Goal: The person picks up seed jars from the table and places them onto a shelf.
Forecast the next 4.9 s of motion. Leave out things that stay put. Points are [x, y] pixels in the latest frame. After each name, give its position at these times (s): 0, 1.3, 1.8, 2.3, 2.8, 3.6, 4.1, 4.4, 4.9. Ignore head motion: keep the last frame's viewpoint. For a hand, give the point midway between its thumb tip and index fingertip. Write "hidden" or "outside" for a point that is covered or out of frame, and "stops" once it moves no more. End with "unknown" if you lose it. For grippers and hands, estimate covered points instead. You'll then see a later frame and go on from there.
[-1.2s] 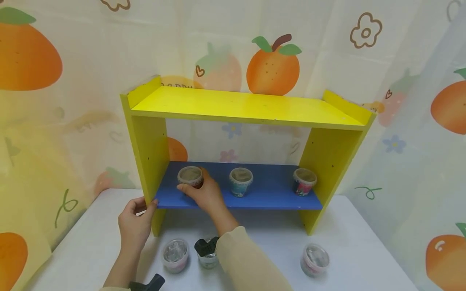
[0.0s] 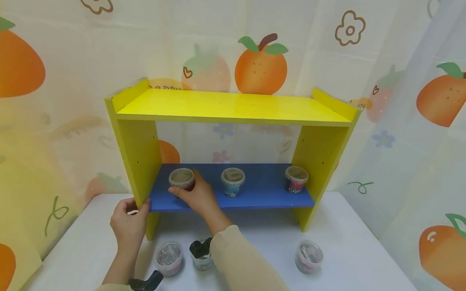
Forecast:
right hand: [179, 178] [222, 214] [283, 230] [308, 233] [306, 241] [301, 247] [301, 248] stops

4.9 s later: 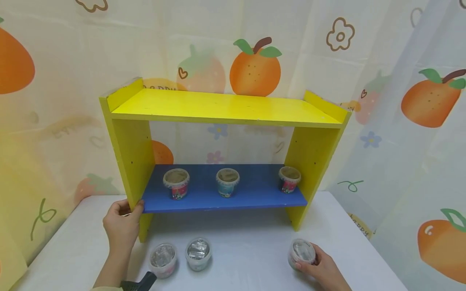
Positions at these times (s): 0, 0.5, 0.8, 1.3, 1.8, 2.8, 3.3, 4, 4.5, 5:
red-label seed jar with foil packet: [301, 254] [302, 254] [301, 253] [306, 243] [322, 198] [329, 106] [322, 105] [314, 101] stops
right hand: [293, 250] [293, 250] [294, 250] [300, 234] [315, 192] [321, 98] [315, 100] [307, 95] stops

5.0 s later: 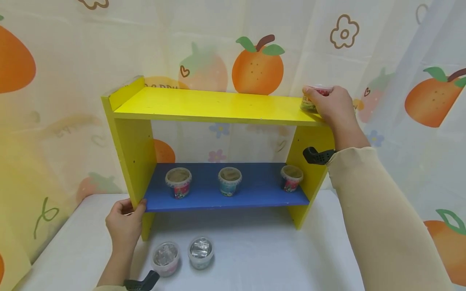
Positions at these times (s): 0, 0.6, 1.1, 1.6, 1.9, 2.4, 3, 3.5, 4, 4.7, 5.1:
right hand: [310, 92] [311, 92] [311, 90] [317, 87] [321, 93] [285, 143] [243, 199] [221, 217] [201, 235] [198, 245] [197, 247]

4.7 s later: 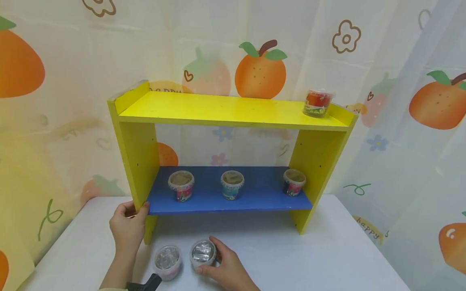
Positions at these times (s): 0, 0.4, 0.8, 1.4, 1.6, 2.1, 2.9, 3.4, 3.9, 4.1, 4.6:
teal-label seed jar with foil packet: [203, 255] [203, 255] [203, 255] [203, 255] [203, 255] [203, 255] [205, 255] [219, 239] [231, 220] [238, 206] [254, 170]
right hand: [200, 249] [199, 251] [199, 252] [199, 252] [198, 252] [199, 253] [200, 250] [214, 231] [225, 214] [232, 200] [249, 163]

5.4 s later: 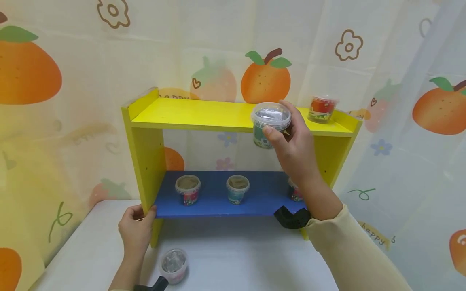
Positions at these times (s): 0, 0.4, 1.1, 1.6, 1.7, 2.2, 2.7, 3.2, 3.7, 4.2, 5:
teal-label seed jar with foil packet: [270, 124] [268, 112] [262, 109] [260, 105] stops
right hand: [267, 115] [265, 104] [259, 100] [255, 102] [255, 102] [255, 103] [256, 103] [259, 120] [220, 185] [193, 226] [175, 256]

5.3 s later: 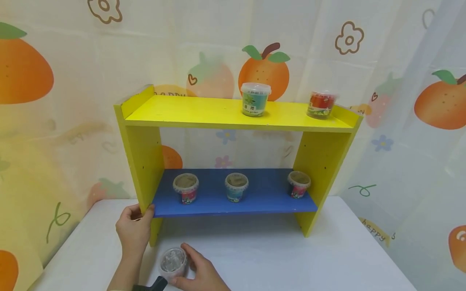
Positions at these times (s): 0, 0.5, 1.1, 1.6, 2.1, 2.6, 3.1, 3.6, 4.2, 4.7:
pink-label seed jar with foil packet: [173, 264] [173, 263] [178, 266] [183, 263] [190, 258] [195, 250] [202, 231] [209, 213] [210, 181] [211, 148]
right hand: [173, 257] [176, 257] [177, 260] [179, 258] [184, 250] [187, 243] [195, 224] [202, 206] [202, 173] [204, 143]

